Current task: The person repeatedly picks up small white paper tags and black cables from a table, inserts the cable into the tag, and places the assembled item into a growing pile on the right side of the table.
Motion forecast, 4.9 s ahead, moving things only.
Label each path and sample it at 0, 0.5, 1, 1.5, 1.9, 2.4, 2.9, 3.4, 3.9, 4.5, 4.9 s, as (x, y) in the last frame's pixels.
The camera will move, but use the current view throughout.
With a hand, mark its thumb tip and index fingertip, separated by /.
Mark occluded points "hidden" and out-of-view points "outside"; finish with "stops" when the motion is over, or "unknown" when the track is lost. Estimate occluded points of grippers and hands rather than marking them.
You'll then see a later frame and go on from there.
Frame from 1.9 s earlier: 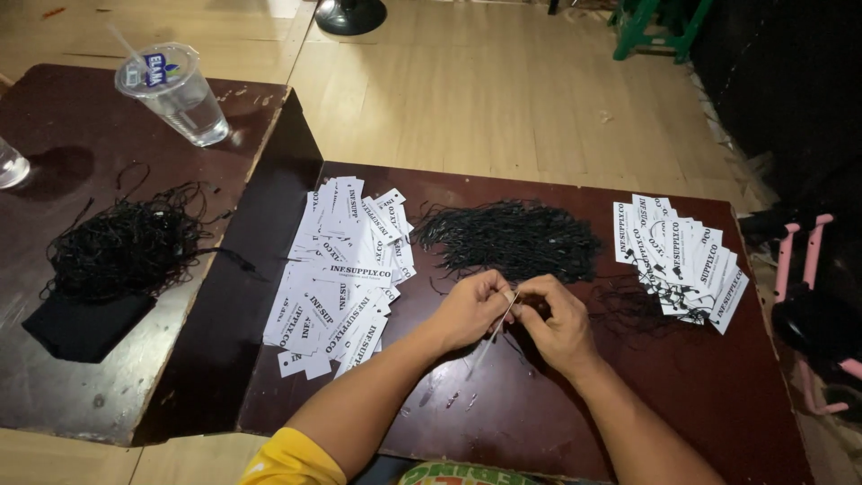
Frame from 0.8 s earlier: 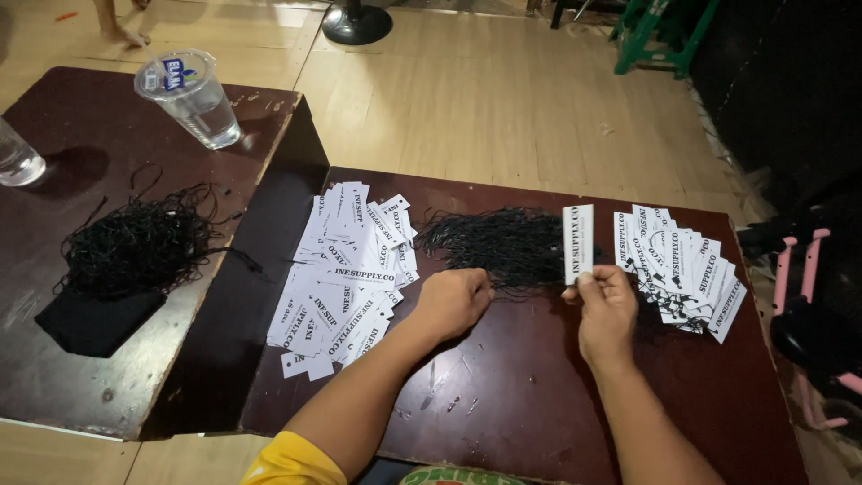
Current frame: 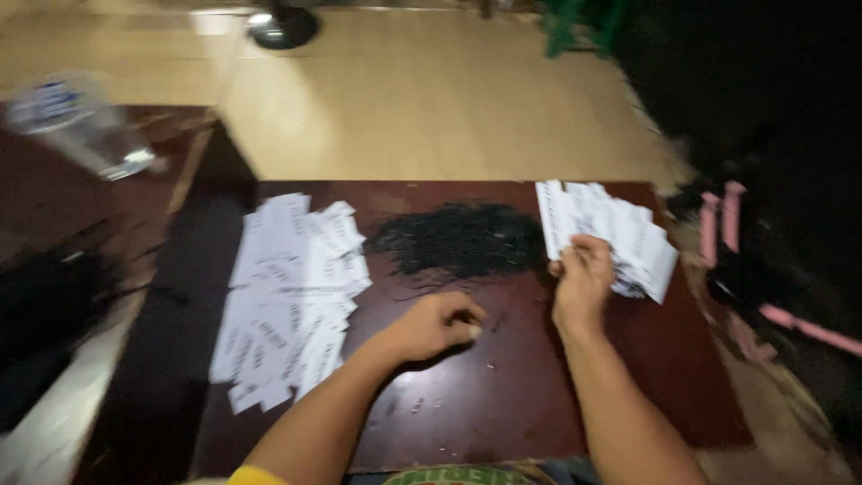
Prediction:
white paper tag: (551, 220) (656, 231) (664, 250) (668, 283) stops
thin black cord: (539, 284) (618, 291) (609, 297) hidden hidden hidden hidden hidden hidden hidden hidden
thin black cord: hidden hidden hidden (483, 278) (481, 283) (484, 283) (492, 280) (482, 284) (476, 257) (473, 292) (465, 308)
left hand: (474, 331)/(482, 318) (460, 306)/(468, 291) (460, 302)/(467, 291) (449, 285)/(450, 274) (452, 287)/(452, 277) (453, 286)/(456, 275) (465, 295)/(469, 278) (465, 292)/(465, 289) (408, 254)/(409, 257) (466, 292)/(470, 272) (464, 294)/(474, 263)
right hand: (568, 251)/(576, 240) (669, 255)/(675, 245) (639, 254)/(642, 256) (518, 281)/(514, 276) (512, 293)/(511, 286) (516, 290)/(510, 288) (518, 279)/(524, 287) (505, 282)/(496, 279) (547, 262)/(539, 257) (485, 299)/(480, 286) (469, 309)/(466, 305)

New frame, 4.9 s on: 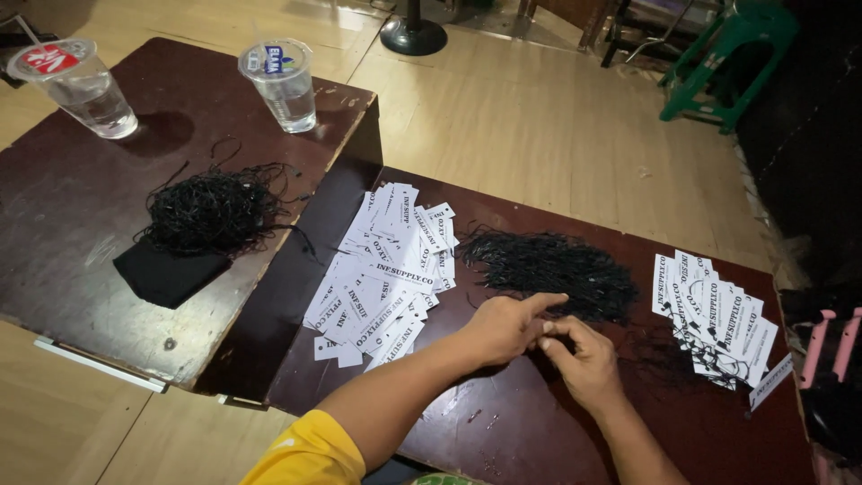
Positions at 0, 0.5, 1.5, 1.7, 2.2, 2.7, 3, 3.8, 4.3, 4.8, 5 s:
white paper tag: hidden hidden hidden hidden hidden hidden hidden (402, 250) (398, 268) (425, 261) (466, 253)
thin black cord: (541, 337) (543, 337) (542, 332) (541, 329) (503, 315) (481, 312) (484, 313) (480, 308) (482, 308) (480, 308) (491, 312)
left hand: (545, 323)/(563, 296) (548, 328)/(567, 305) (539, 318)/(541, 318) (539, 314)/(537, 308) (407, 262)/(409, 252) (409, 347)/(390, 316) (421, 362)/(409, 296) (380, 247)/(381, 249) (380, 248)/(380, 258) (426, 253)/(429, 259) (470, 252)/(467, 249)
right hand: (545, 340)/(543, 334) (548, 339)/(545, 341) (550, 326)/(545, 329) (549, 324)/(546, 326) (516, 316)/(512, 321) (493, 306)/(491, 313) (494, 307)/(490, 315) (485, 309)/(482, 316) (485, 307)/(483, 314) (487, 308)/(485, 314) (500, 304)/(494, 310)

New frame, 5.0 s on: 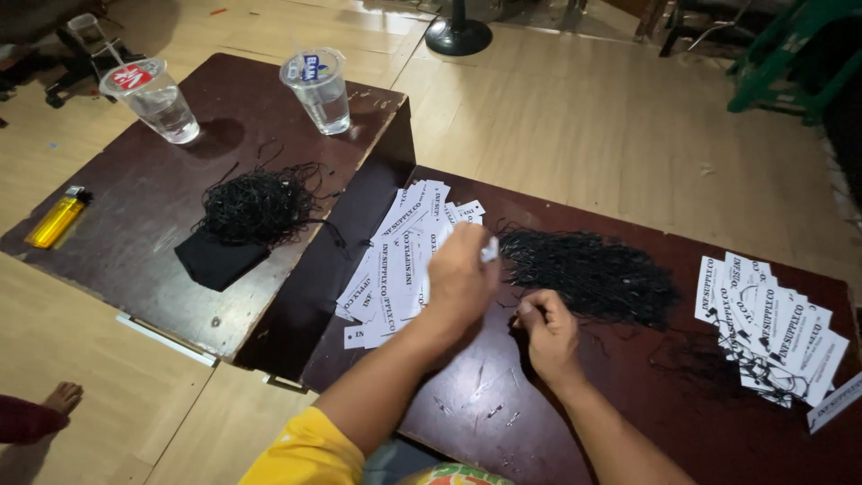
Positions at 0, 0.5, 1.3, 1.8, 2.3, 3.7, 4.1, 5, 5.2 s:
white paper tag: (488, 251) (502, 282) (522, 326) (535, 312) (538, 313) (577, 260) (615, 252) (823, 346) (822, 356)
thin black cord: (516, 311) (538, 306) (547, 298) (555, 297) (560, 294) (547, 279) (533, 275) (736, 387) (752, 396)
left hand: (492, 250)/(488, 246) (535, 271)/(544, 272) (536, 286)/(540, 276) (539, 283)/(539, 268) (550, 293)/(558, 281) (517, 261)/(518, 267) (478, 235)/(474, 244) (586, 416)/(614, 402) (584, 374)/(600, 363)
right hand: (525, 304)/(519, 309) (545, 303)/(543, 311) (557, 294)/(552, 296) (563, 292)/(562, 297) (567, 291)/(567, 294) (576, 286)/(574, 294) (602, 278)/(597, 286) (795, 377)/(814, 370) (818, 388)/outside

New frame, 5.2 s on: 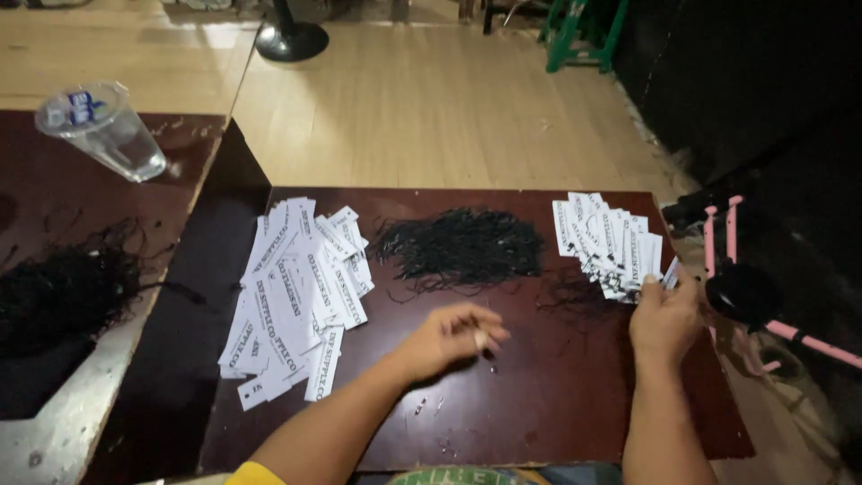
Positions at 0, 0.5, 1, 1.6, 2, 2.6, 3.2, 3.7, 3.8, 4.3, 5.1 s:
thin black cord: hidden (462, 287) (480, 283) (494, 280) (493, 287) (495, 312) (500, 297) (484, 281) (479, 289) (468, 313) (403, 305)
left hand: (487, 340)/(497, 325) (410, 265)/(413, 260) (434, 292)/(427, 286) (466, 308)/(464, 293) (466, 307)/(459, 301) (486, 325)/(492, 283) (477, 297)/(473, 294) (422, 265)/(420, 266) (427, 270)/(425, 268) (468, 305)/(467, 287) (372, 284)/(341, 273)
right hand: (655, 281)/(680, 268) (520, 315)/(514, 305) (529, 287)/(530, 281) (533, 287)/(532, 278) (527, 292)/(530, 286) (509, 306)/(511, 307) (522, 295)/(524, 298) (553, 282)/(554, 280) (531, 296)/(530, 295) (471, 323)/(467, 308) (409, 297)/(408, 298)

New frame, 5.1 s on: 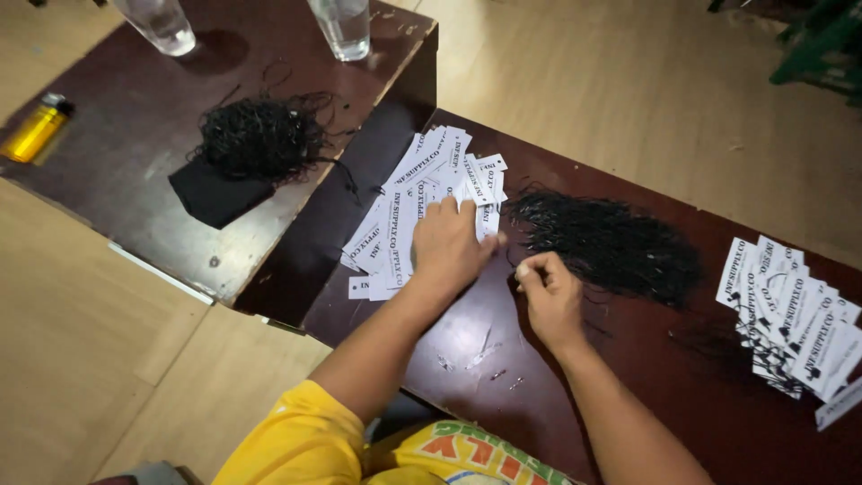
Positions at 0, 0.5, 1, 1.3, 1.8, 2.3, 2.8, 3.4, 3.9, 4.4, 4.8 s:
white paper tag: hidden (443, 268) (492, 237) (515, 258) (526, 281) (529, 300) (554, 315) (633, 259) (638, 266) (672, 286) (689, 309)
thin black cord: (515, 273) (518, 272) (526, 273) (545, 270) (558, 266) (548, 269) (584, 284) (583, 275) (600, 287) (610, 321) (615, 353)
left hand: (493, 240)/(470, 216) (450, 222)/(436, 224) (491, 215)/(505, 213) (518, 243)/(536, 227) (538, 272)/(556, 249) (541, 267)/(542, 268) (582, 276)/(578, 288) (535, 228)/(534, 236) (557, 259)/(548, 260) (585, 340)/(573, 342) (580, 345)/(576, 343)
right hand: (524, 268)/(522, 269) (526, 276)/(524, 278) (535, 273)/(532, 270) (553, 266)/(551, 264) (565, 260)/(562, 263) (556, 271)/(552, 274) (596, 292)/(597, 276) (639, 299)/(640, 296) (662, 292)/(662, 294) (691, 316)/(671, 269) (708, 305)/(720, 291)

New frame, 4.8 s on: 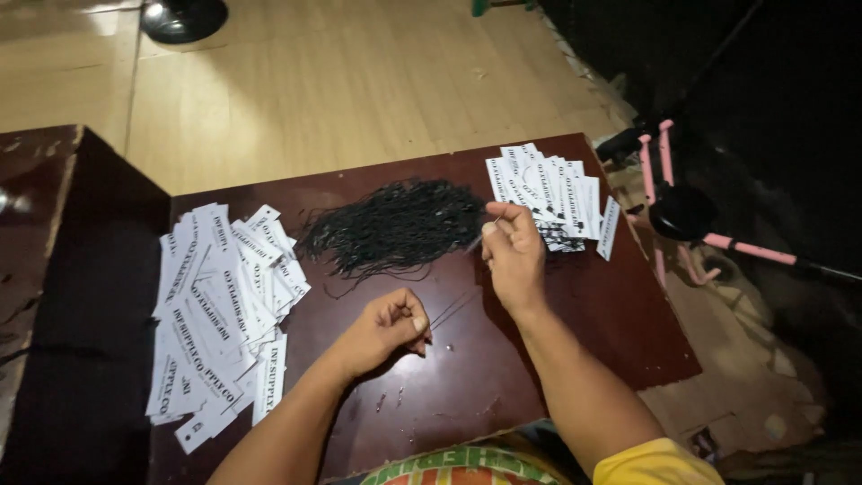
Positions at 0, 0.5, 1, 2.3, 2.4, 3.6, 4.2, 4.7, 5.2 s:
white paper tag: (482, 236) (554, 219) hidden (548, 225) stops
thin black cord: (454, 309) (507, 261) hidden hidden hidden hidden hidden hidden hidden
left hand: (426, 322)/(424, 322) (417, 306)/(419, 302) (425, 307)/(425, 300) (428, 320)/(419, 277) (427, 317)/(415, 271) (426, 315)/(411, 267) (426, 317)/(410, 268) (425, 322)/(411, 274) (424, 319)/(409, 275)
right hand: (487, 226)/(488, 210) (533, 254)/(519, 249) (491, 235)/(486, 221) (459, 247)/(457, 245) (459, 248)/(458, 246) (462, 241)/(467, 250) (466, 244)/(462, 237) (462, 251)/(455, 242) (459, 238)/(458, 238)

